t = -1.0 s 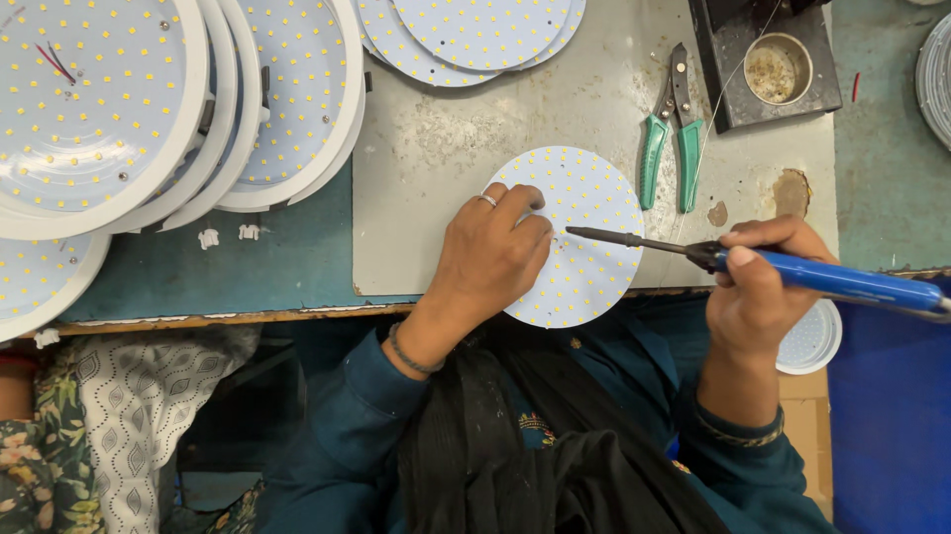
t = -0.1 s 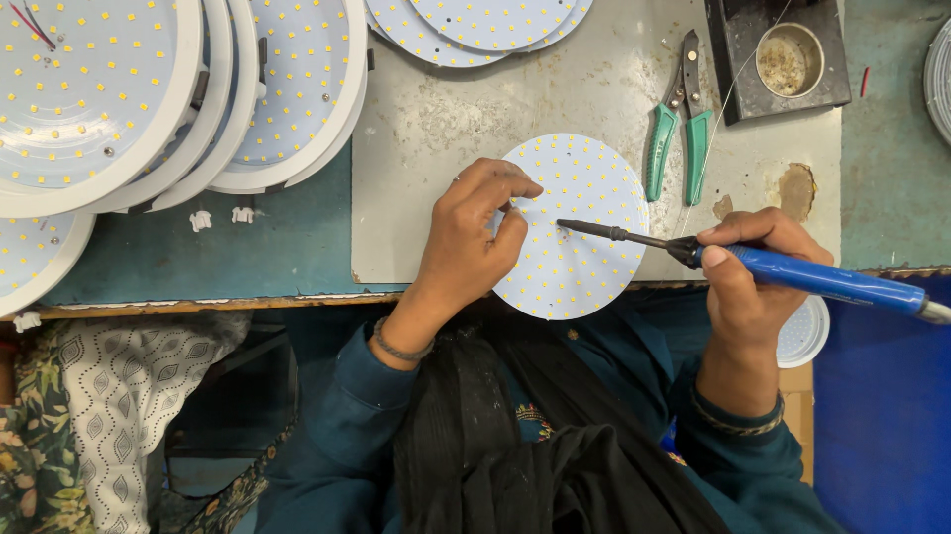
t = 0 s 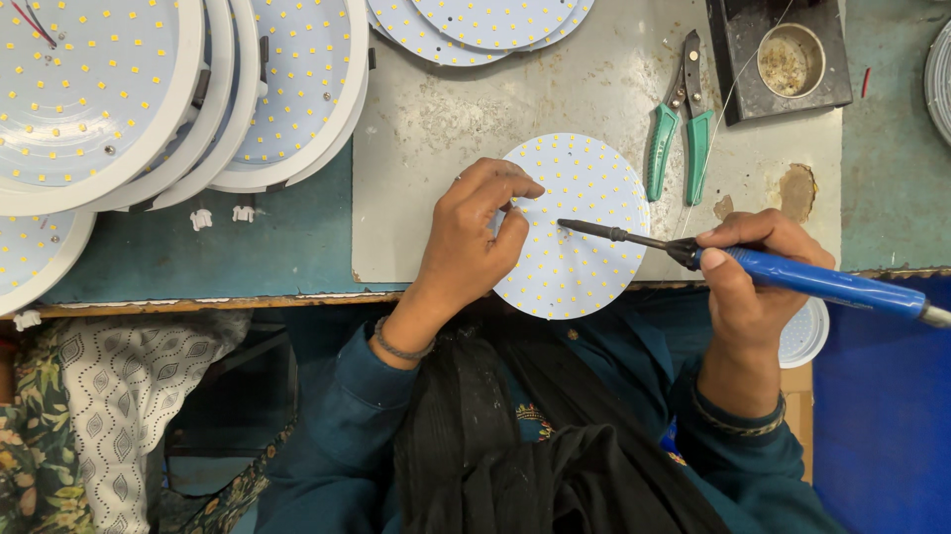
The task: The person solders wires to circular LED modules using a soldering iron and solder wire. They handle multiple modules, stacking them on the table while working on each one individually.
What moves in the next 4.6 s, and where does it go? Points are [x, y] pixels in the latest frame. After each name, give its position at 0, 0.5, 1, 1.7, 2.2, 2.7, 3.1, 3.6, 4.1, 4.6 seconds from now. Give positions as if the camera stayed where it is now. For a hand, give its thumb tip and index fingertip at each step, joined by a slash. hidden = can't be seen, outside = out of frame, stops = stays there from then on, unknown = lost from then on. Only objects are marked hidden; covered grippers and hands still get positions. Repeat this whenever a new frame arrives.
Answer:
blue soldering iron: [736, 261] [794, 267] [877, 255] outside outside outside [631, 338] [742, 293] [638, 251] [629, 248]
thin solder wire: [716, 126] [716, 126] [716, 126] [618, 338] [559, 322] [645, 325] [596, 369] [550, 320] [574, 276] [576, 275]
left hand: [509, 211]/[534, 192] [519, 214]/[543, 191] [620, 350]/[632, 314] [325, 348]/[340, 330] [135, 337]/[124, 318] [453, 462]/[481, 393] [575, 399]/[555, 390] [420, 333]/[415, 329] [563, 298]/[560, 270] [553, 287]/[563, 282]
right hand: [710, 251]/[714, 244] [810, 261]/[800, 249] [915, 302]/[902, 246] [931, 338]/outside outside/[922, 293] [943, 265]/outside [591, 414]/[629, 370] [677, 303]/[727, 294] [584, 273]/[619, 267] [583, 267]/[619, 267]

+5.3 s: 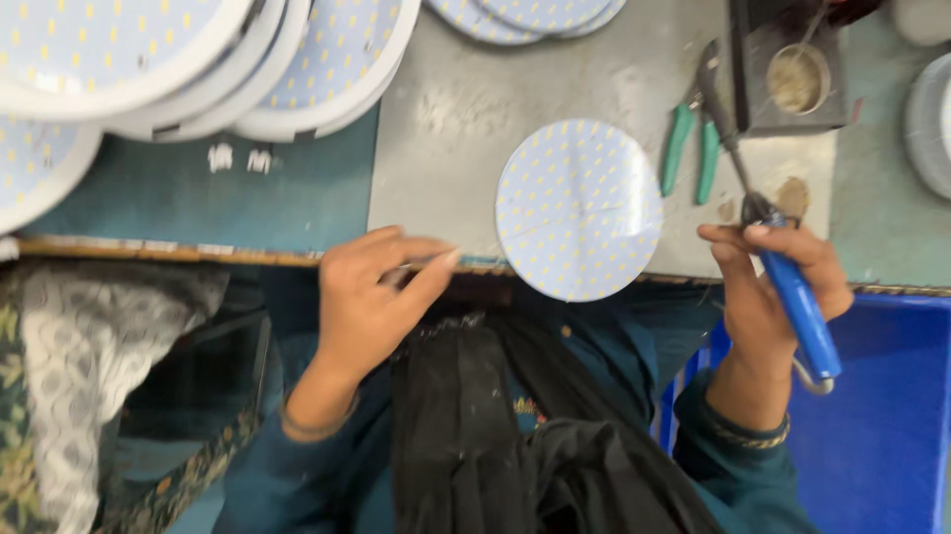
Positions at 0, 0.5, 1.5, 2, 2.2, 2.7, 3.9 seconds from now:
blue soldering iron: [765, 223] [818, 268] [765, 260] [764, 269] [797, 271] [845, 274] [855, 267]
thin solder wire: [580, 246] [505, 258] [504, 265] [503, 268] [492, 267] [558, 264] [558, 167]
round flat LED module: [580, 211] [580, 211] [580, 211] [580, 211] [580, 211] [567, 240] hidden
left hand: [454, 261]/[448, 250] [455, 289]/[447, 279] [478, 290]/[466, 288] [476, 285]/[466, 282] [474, 286]/[467, 284] [496, 307]/[499, 308] [545, 165]/[531, 172]
right hand: [717, 242]/[760, 231] [856, 272]/[828, 253] [775, 245]/[762, 248] [781, 266]/[768, 261] [827, 265]/[806, 262] [892, 270]/[868, 272] [905, 266]/[868, 257]

